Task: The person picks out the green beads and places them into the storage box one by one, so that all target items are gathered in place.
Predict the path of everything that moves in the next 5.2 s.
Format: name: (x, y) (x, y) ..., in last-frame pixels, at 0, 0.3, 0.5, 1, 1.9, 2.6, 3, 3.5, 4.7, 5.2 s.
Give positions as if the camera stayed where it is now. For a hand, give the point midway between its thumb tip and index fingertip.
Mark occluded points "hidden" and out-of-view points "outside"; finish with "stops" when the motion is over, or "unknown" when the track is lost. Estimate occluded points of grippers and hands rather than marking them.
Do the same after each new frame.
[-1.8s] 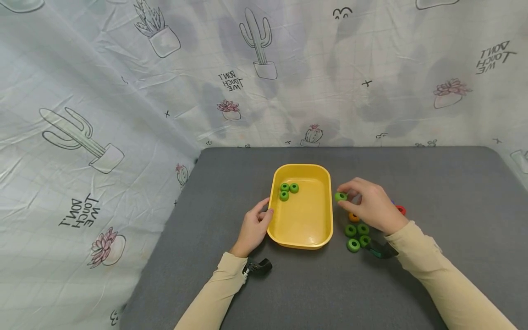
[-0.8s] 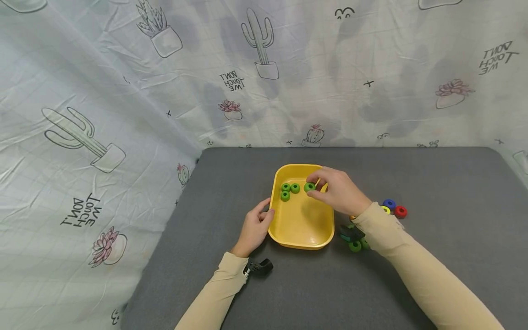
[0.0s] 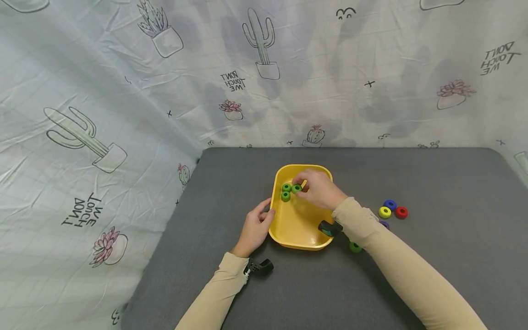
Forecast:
right hand: (293, 191) (291, 191) (291, 192) (289, 197) (290, 196) (297, 187) (307, 190) (323, 199) (354, 215) (359, 231)

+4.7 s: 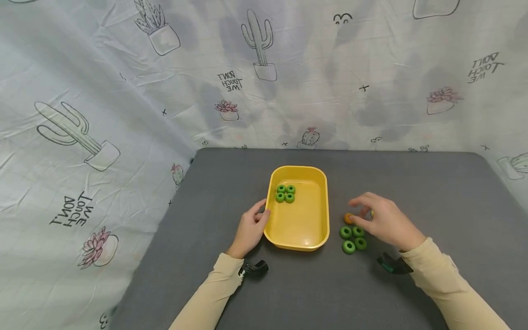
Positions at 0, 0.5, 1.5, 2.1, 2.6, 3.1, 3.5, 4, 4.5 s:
green ring bead: (358, 231) (358, 231) (358, 229) (361, 222) (354, 213) (337, 204) (319, 195) (303, 194) (289, 196)
right hand: (349, 215) (353, 232) (354, 230) (358, 226) (349, 217) (333, 209) (314, 200) (298, 198) (284, 199)

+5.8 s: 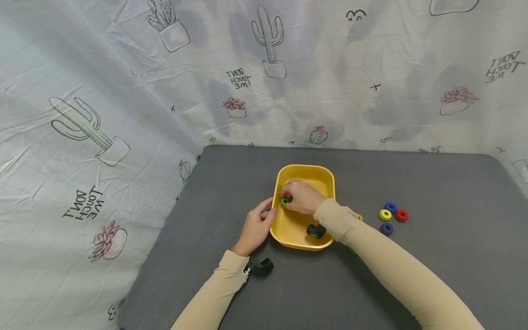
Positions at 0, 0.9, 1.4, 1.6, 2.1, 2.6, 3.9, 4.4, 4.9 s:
green ring bead: (354, 233) (354, 233) (354, 233) (354, 233) (354, 233) (354, 233) (352, 232) (352, 231) (352, 220)
right hand: (280, 204) (287, 190) (296, 192) (302, 194) (323, 203) (337, 213) (345, 236) (346, 235) (346, 224)

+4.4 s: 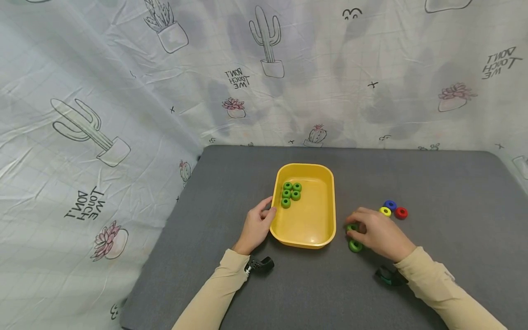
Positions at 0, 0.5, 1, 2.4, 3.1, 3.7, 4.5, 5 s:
green ring bead: (351, 228) (352, 218) (342, 210) (303, 193) (295, 193) (294, 199) (294, 202) (294, 204)
right hand: (346, 232) (346, 222) (339, 213) (298, 198) (290, 196) (288, 203) (288, 203) (293, 195)

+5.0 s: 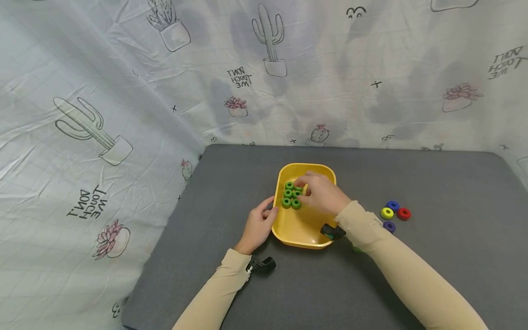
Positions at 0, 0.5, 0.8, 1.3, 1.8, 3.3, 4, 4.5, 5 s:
green ring bead: (369, 244) (369, 244) (369, 244) (369, 244) (369, 244) (368, 243) (366, 234) (344, 219) (316, 209)
right hand: (295, 195) (310, 195) (327, 195) (343, 205) (357, 217) (363, 249) (361, 238) (339, 224) (312, 214)

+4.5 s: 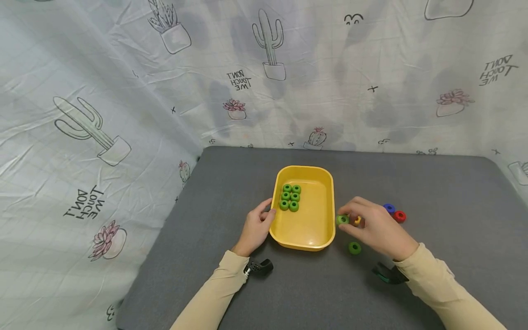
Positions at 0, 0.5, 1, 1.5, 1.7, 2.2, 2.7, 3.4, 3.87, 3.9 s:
green ring bead: (342, 220) (315, 210) (295, 206) (287, 202) (285, 205) (284, 209) stops
right hand: (337, 225) (310, 216) (290, 209) (281, 206) (280, 209) (278, 215) (279, 214) (287, 206) (299, 204) (300, 204)

